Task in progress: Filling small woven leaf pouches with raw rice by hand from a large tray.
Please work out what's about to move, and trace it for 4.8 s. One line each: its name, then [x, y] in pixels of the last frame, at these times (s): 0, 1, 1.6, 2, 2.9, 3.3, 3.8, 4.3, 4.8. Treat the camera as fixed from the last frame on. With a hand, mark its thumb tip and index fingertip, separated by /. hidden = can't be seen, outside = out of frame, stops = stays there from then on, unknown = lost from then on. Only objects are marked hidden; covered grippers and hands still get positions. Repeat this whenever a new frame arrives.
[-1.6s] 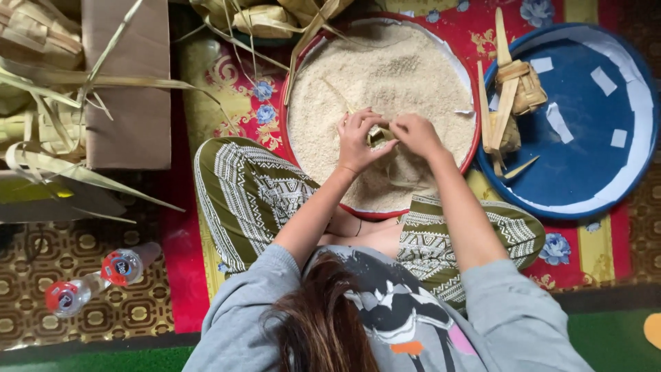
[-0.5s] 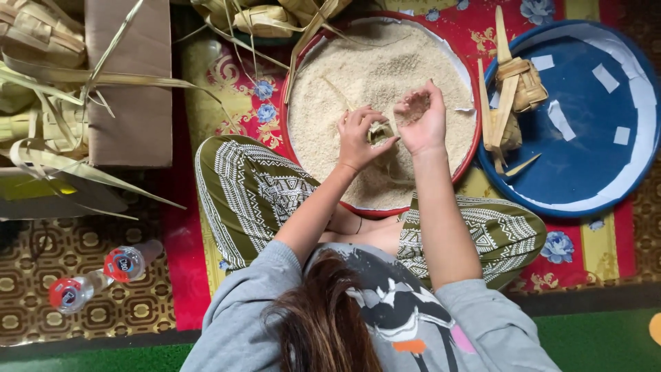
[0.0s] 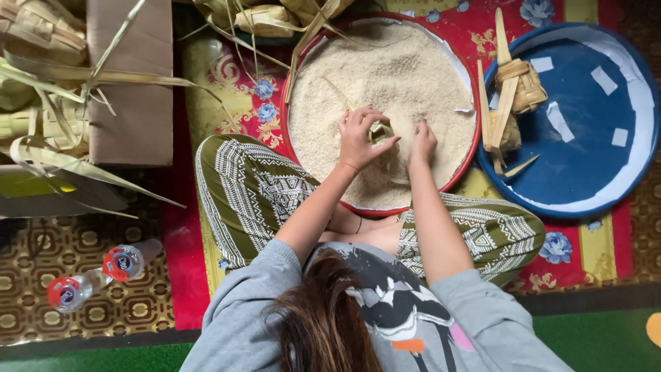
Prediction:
right hand: [422, 118]/[413, 122] [411, 119]/[411, 123] [428, 88]/[418, 98] [417, 119]/[418, 120] [398, 140]/[398, 140] [411, 146]/[427, 148] [439, 116]/[422, 120] [434, 90]/[426, 102] [414, 118]/[418, 113]

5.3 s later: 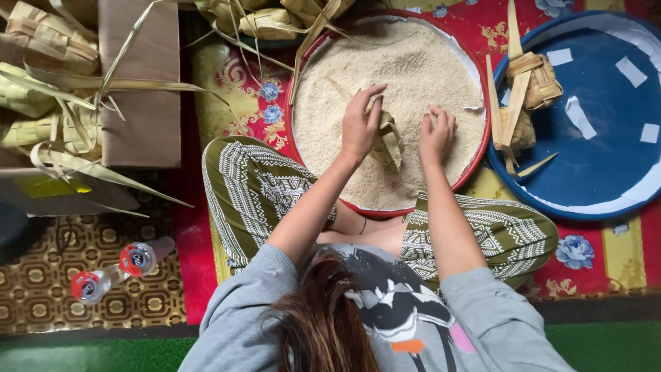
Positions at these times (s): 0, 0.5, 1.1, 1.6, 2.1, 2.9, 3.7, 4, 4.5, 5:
left hand: [380, 99]/[387, 87] [406, 134]/[395, 112] [404, 134]/[393, 117] [405, 132]/[394, 117] [402, 135]/[392, 119] [403, 133]/[393, 118] [406, 138]/[392, 122] [403, 139]/[392, 121] [407, 137]/[394, 120] [401, 138]/[390, 120]
right hand: [425, 115]/[429, 108] [427, 107]/[421, 111] [431, 90]/[425, 90] [436, 101]/[427, 107] [411, 82]/[406, 78] [434, 77]/[426, 97] [428, 105]/[415, 109] [425, 80]/[411, 92] [414, 127]/[420, 135] [420, 80]/[401, 88]

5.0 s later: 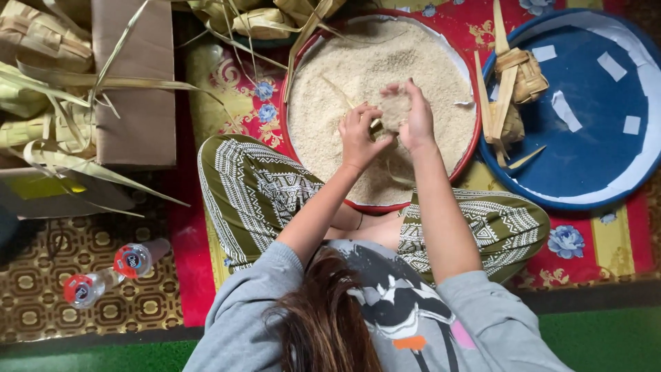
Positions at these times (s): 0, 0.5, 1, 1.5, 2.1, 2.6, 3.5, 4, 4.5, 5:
yellow-green woven leaf pouch: [380, 134] [383, 133] [385, 122] [374, 127] [369, 124] [396, 103] [406, 114] [426, 101] [563, 112] [535, 141]
left hand: [392, 135]/[381, 118] [397, 133]/[386, 115] [397, 131]/[387, 93] [383, 90]/[376, 82] [373, 84]/[369, 93] [412, 59]/[410, 67] [445, 54]/[439, 58] [381, 99]/[377, 92] [365, 148]/[364, 141] [374, 150]/[377, 129]
right hand: [409, 78]/[390, 85] [413, 114]/[407, 112] [387, 91]/[385, 96] [403, 103]/[393, 99] [378, 152]/[395, 155] [412, 85]/[418, 99] [405, 89]/[407, 88] [446, 95]/[481, 57] [563, 116]/[583, 111] [397, 132]/[400, 118]

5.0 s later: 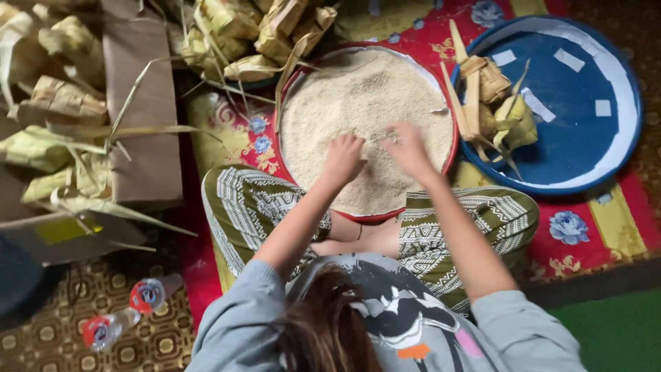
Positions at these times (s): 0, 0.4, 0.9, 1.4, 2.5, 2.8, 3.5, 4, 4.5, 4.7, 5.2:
pale green woven leaf pouch: [37, 150] [37, 150] [37, 150] [37, 150] outside outside [286, 86] [319, 120] [348, 70] [342, 69] [364, 115]
left hand: [365, 162]/[364, 142] [379, 167]/[370, 147] [148, 78]/[136, 70] outside outside outside [270, 101]/[272, 101] [293, 111]/[271, 83] [309, 42]/[328, 44] [311, 63]/[302, 27] [347, 86]/[347, 82]
right hand: [381, 140]/[382, 127] [358, 149]/[359, 150] [434, 146]/[430, 138] [451, 144]/[449, 140] [442, 168]/[440, 159] [446, 178]/[447, 172] [464, 242]/[481, 246] [419, 203]/[422, 212] [386, 114]/[382, 90] [370, 129]/[374, 102] [382, 130]/[391, 121]

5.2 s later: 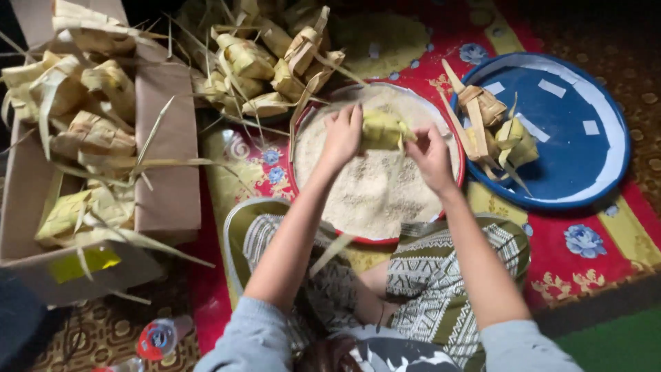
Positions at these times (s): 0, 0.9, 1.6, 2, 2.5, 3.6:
pale green woven leaf pouch: [381, 131] [384, 166] [386, 171] [384, 177] [368, 170] [368, 158]
left hand: [366, 102]/[361, 103] [384, 163]/[389, 147] [384, 157]/[380, 150] [383, 154]/[385, 156] [358, 144]/[359, 141] [360, 141]/[361, 130]
right hand: [401, 142]/[407, 134] [388, 165]/[399, 147] [381, 171]/[391, 162] [376, 178]/[390, 169] [356, 185]/[375, 172] [371, 176]/[384, 146]

